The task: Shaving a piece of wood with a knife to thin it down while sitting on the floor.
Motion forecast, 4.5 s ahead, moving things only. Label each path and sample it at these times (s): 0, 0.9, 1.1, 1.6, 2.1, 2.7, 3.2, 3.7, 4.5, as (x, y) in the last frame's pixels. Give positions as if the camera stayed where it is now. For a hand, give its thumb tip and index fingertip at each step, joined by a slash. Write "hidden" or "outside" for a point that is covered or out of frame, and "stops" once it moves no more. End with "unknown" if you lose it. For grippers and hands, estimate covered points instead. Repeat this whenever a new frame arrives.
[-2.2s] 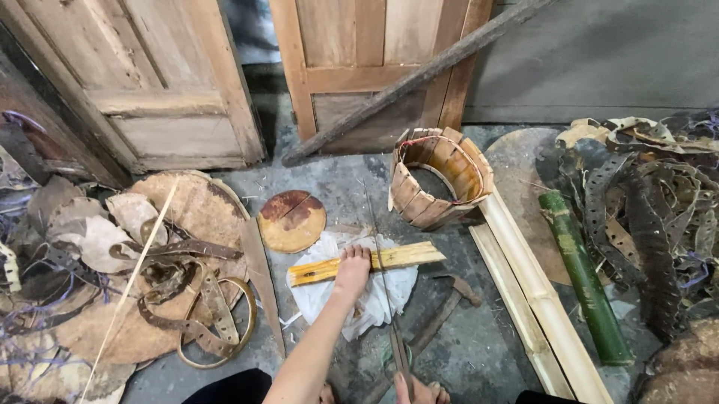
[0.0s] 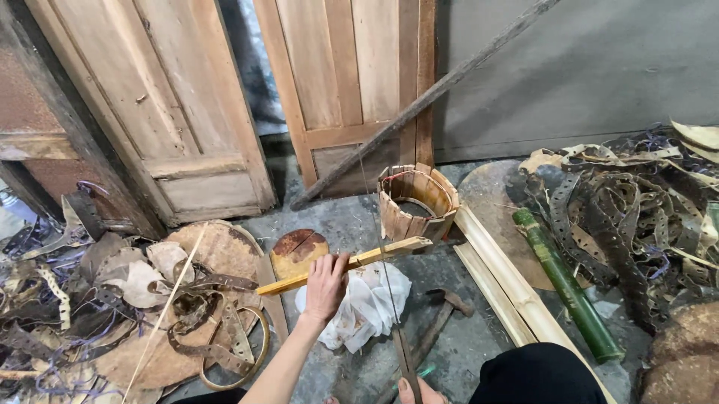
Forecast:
yellowish wooden stave: (343, 265) (361, 295) (368, 267) (356, 286) (357, 285) (354, 276) stops
long thin saw-like knife: (391, 297) (397, 313) (397, 316) (388, 312) (370, 291) (370, 280) (368, 276) (373, 280) (365, 271)
left hand: (343, 271)/(346, 254) (355, 299)/(360, 305) (354, 291)/(355, 276) (355, 286)/(361, 269) (353, 287)/(359, 269) (363, 282)/(350, 260) (353, 268)/(346, 267) (351, 265)/(347, 268) (350, 261)/(345, 265)
right hand: (396, 383)/(400, 373) (399, 373)/(393, 389) (402, 372)/(400, 381) (394, 369)/(395, 390) (383, 344)/(395, 363) (381, 333)/(390, 352) (380, 329)/(385, 351) (382, 327)/(382, 340) (375, 314)/(382, 337)

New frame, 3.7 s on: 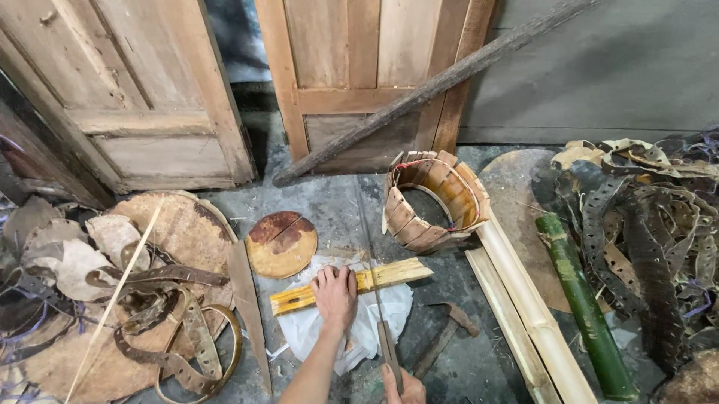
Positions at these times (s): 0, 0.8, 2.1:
right hand: (385, 359)/(382, 367) (379, 344)/(386, 374) (379, 342)/(385, 370)

